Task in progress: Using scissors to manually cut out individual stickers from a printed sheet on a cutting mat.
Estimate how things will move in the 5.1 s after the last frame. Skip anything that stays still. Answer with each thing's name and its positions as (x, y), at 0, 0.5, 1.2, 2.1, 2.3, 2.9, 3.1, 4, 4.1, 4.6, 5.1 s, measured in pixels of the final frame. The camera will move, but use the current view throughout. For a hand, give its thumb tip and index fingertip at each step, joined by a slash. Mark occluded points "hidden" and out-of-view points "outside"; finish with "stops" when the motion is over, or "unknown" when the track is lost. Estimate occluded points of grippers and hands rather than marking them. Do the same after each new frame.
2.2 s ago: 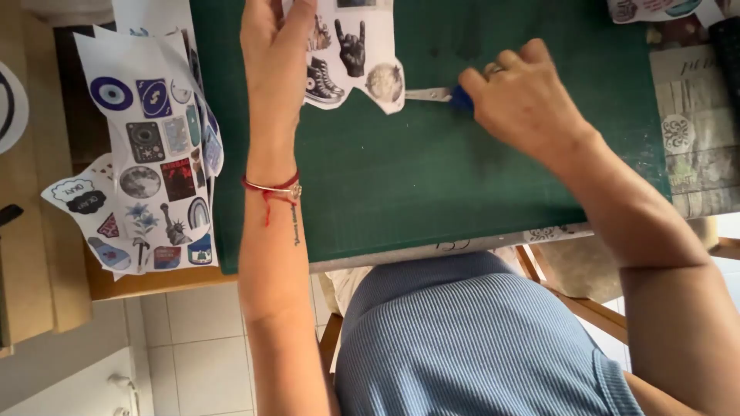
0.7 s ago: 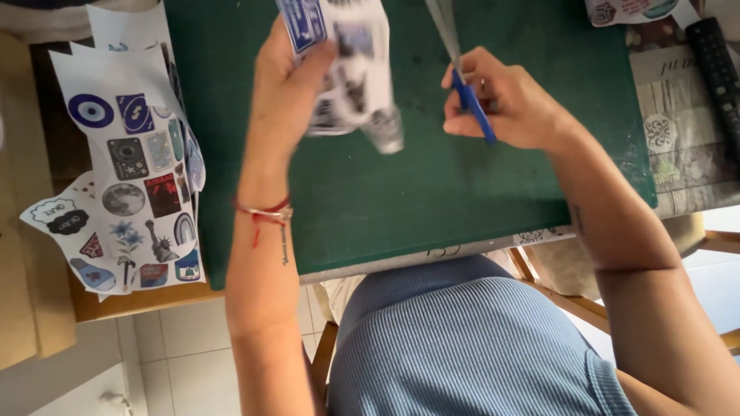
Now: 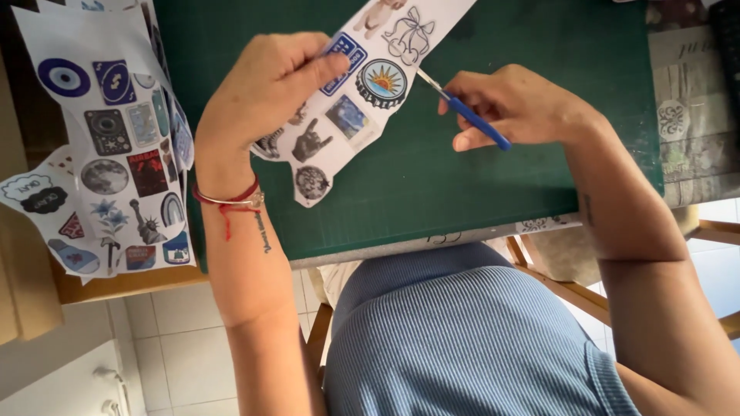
blue-handled scissors: (449, 97) (438, 102) (442, 99) (446, 104) (444, 104) (442, 106) (442, 106) (457, 111) (455, 109) (443, 82) (517, 20)
sticker sheet with sun, sneaker and rock-hand designs: (356, 92) (349, 84) (346, 89) (345, 98) (344, 98) (363, 115) (366, 116) (382, 124) (380, 123) (356, 88) (422, 60)
left hand: (343, 63)/(314, 88) (338, 43)/(303, 74) (339, 43)/(295, 76) (339, 54)/(286, 81) (338, 56)/(287, 81) (368, 73)/(343, 103) (371, 74)/(343, 102) (397, 85)/(397, 103) (394, 80)/(396, 103) (360, 26)/(343, 59) (390, 35)/(381, 16)
right hand: (455, 148)/(444, 112) (445, 149)/(435, 122) (444, 148)/(445, 121) (451, 152)/(457, 127) (450, 153)/(457, 127) (447, 154)/(446, 127) (447, 154)/(446, 128) (444, 142)/(449, 130) (443, 140)/(449, 127) (439, 115)/(436, 113) (483, 41)/(488, 54)

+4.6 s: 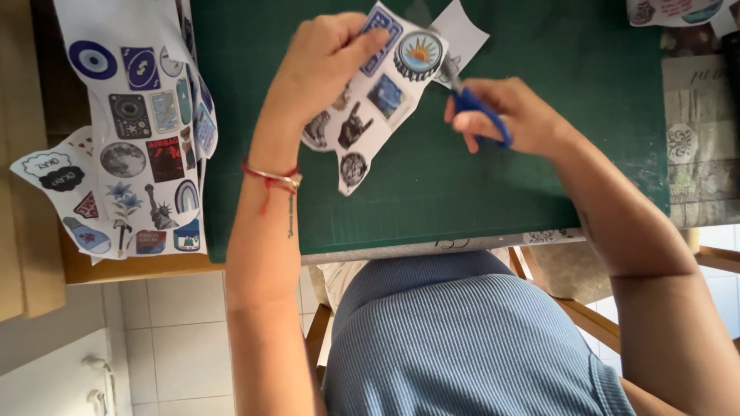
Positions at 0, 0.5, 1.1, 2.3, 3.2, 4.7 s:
blue-handled scissors: (461, 92) (538, 38) outside (452, 91) (459, 85) (472, 83)
sticker sheet with sun, sneaker and rock-hand designs: (376, 92) (443, 69) (459, 2) outside (390, 1) (422, 22)
left hand: (385, 33)/(365, 64) (415, 43)/(408, 24) (394, 15)/outside (333, 17)/outside (348, 27)/outside (378, 43)/outside
right hand: (455, 125)/(451, 123) (503, 55)/(506, 69) (545, 8)/(538, 16) (436, 137)/(444, 122) (435, 125)/(449, 123) (450, 125)/(449, 106)

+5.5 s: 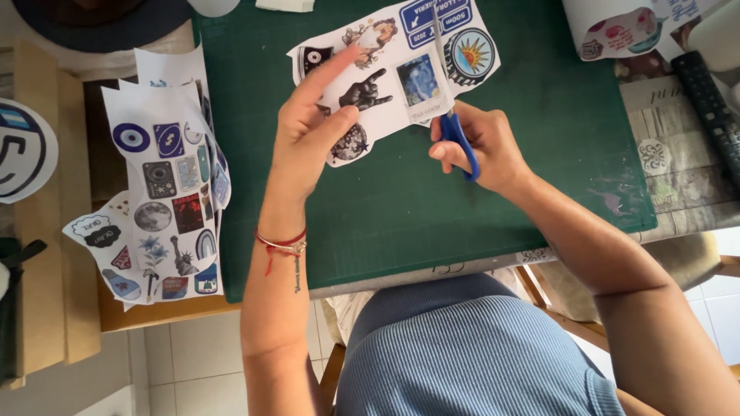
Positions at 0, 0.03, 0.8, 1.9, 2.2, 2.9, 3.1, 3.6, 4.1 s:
blue-handled scissors: (450, 117) (450, 117) (420, 140) (426, 136) (425, 134) (432, 130) (433, 129) (424, 138) (412, 149)
sticker sheet with sun, sneaker and rock-hand designs: (398, 75) (398, 75) (380, 58) (395, 65) (397, 64) (408, 65) (409, 64) (338, 52) (347, 45)
left hand: (358, 107)/(355, 54) (355, 105)/(352, 52) (347, 97)/(333, 42) (360, 104)/(347, 44) (361, 104)/(345, 42) (338, 96)/(319, 38) (353, 105)/(329, 38) (302, 78)/(314, 69) (337, 84)/(334, 75)
right hand: (432, 150)/(437, 143) (432, 151)/(435, 142) (412, 184)/(420, 164) (415, 177)/(426, 164) (414, 176)/(427, 164) (419, 171)/(432, 158) (422, 172)/(434, 156) (419, 176)/(423, 159) (409, 191)/(412, 169)

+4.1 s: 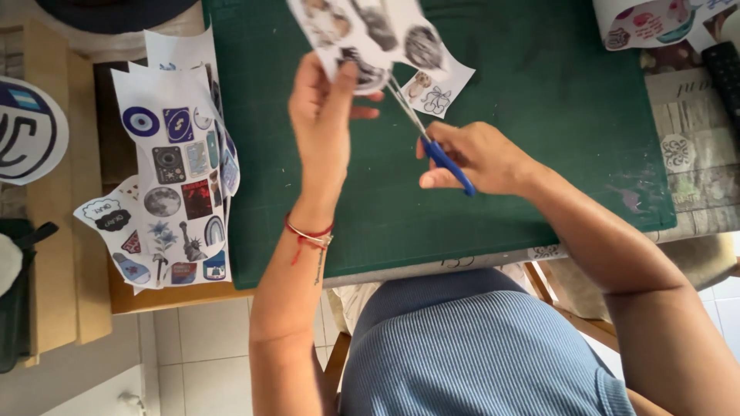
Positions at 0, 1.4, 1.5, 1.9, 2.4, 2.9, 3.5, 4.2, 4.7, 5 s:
blue-handled scissors: (427, 140) (434, 129) (433, 129) (442, 124) (447, 133) (446, 135) (449, 131) (435, 133) stops
sticker sheet with sun, sneaker and rock-hand designs: (364, 29) (415, 47) (416, 48) (433, 46) (436, 23) (426, 25) (442, 21) (420, 32) stops
left hand: (352, 70)/(349, 61) (381, 81)/(380, 107) (382, 83)/(383, 107) (402, 92)/(408, 108) (417, 97)/(418, 113) (409, 88)/(411, 100) (404, 43)/(408, 75) (388, 66)/(391, 92) (392, 62)/(383, 94) (394, 63)/(391, 89)
right hand: (422, 183)/(426, 161) (424, 170)/(438, 159) (423, 171)/(433, 157) (431, 161)/(436, 151) (423, 157)/(427, 141) (427, 160)/(431, 149) (429, 157)/(430, 150) (419, 161)/(423, 157) stops

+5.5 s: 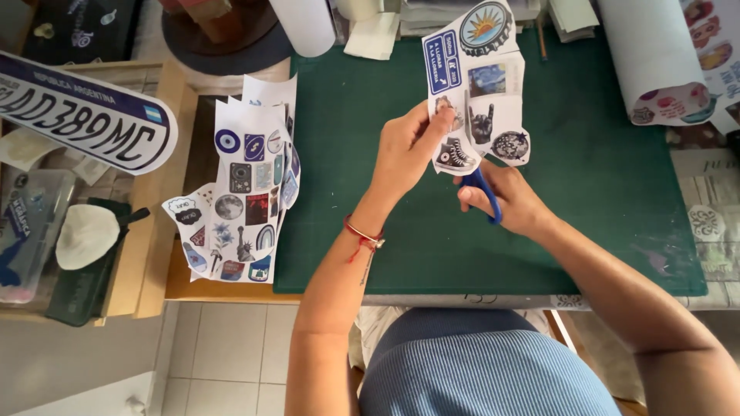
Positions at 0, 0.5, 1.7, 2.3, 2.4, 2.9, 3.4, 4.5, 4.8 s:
blue-handled scissors: (474, 177) (473, 181) (510, 137) (538, 127) (537, 126) (506, 156) (463, 178) (465, 180) (477, 166)
sticker sheet with sun, sneaker and rock-hand designs: (476, 92) (467, 97) (404, 67) (440, 86) (440, 86) (401, 65) (418, 77) (437, 89) (454, 89)
left hand: (448, 113)/(445, 133) (446, 112)/(433, 142) (391, 88)/(395, 86) (425, 98)/(426, 93) (425, 100)/(430, 102) (383, 88)/(392, 94) (394, 93)/(398, 109) (414, 98)/(412, 123) (434, 111)/(434, 132)
right hand: (455, 190)/(459, 191) (451, 196)/(452, 199) (488, 156)/(482, 155) (490, 147)/(504, 135) (491, 147)/(505, 134) (482, 186)/(483, 170) (456, 209)/(460, 204) (455, 211)/(454, 201) (458, 192)/(454, 185)

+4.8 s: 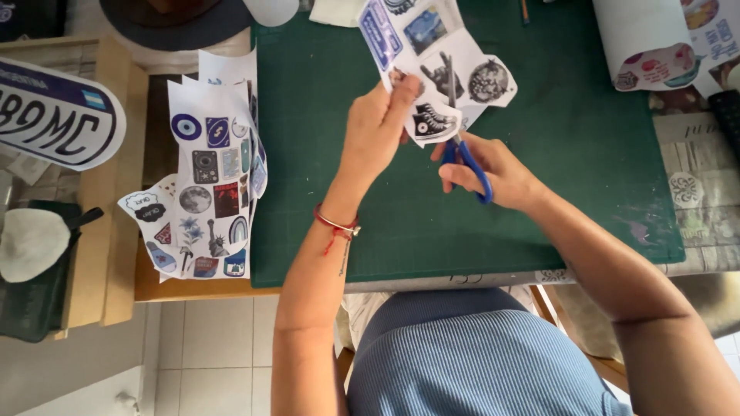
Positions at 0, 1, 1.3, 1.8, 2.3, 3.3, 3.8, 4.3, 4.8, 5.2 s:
blue-handled scissors: (458, 142) (460, 152) (462, 153) (463, 152) (458, 159) (464, 152) stops
sticker sheet with sun, sneaker and rock-hand designs: (430, 58) (450, 65) (451, 65) (457, 66) (442, 73) (449, 64) stops
left hand: (410, 84)/(411, 107) (440, 92)/(428, 125) (440, 101)/(428, 130) (446, 103)/(434, 98) (425, 89)/(420, 109) (449, 97)/(442, 114) (436, 91)/(433, 111) (429, 94)/(415, 122) (428, 94)/(417, 120) (425, 92)/(406, 121)
right hand: (439, 172)/(435, 163) (433, 171)/(444, 179) (430, 168)/(440, 183) (431, 165)/(442, 179) (429, 173)/(439, 186) (437, 164)/(452, 170) (436, 168)/(448, 167) (444, 166)/(444, 163) (442, 161)/(450, 169) (441, 162)/(452, 170)

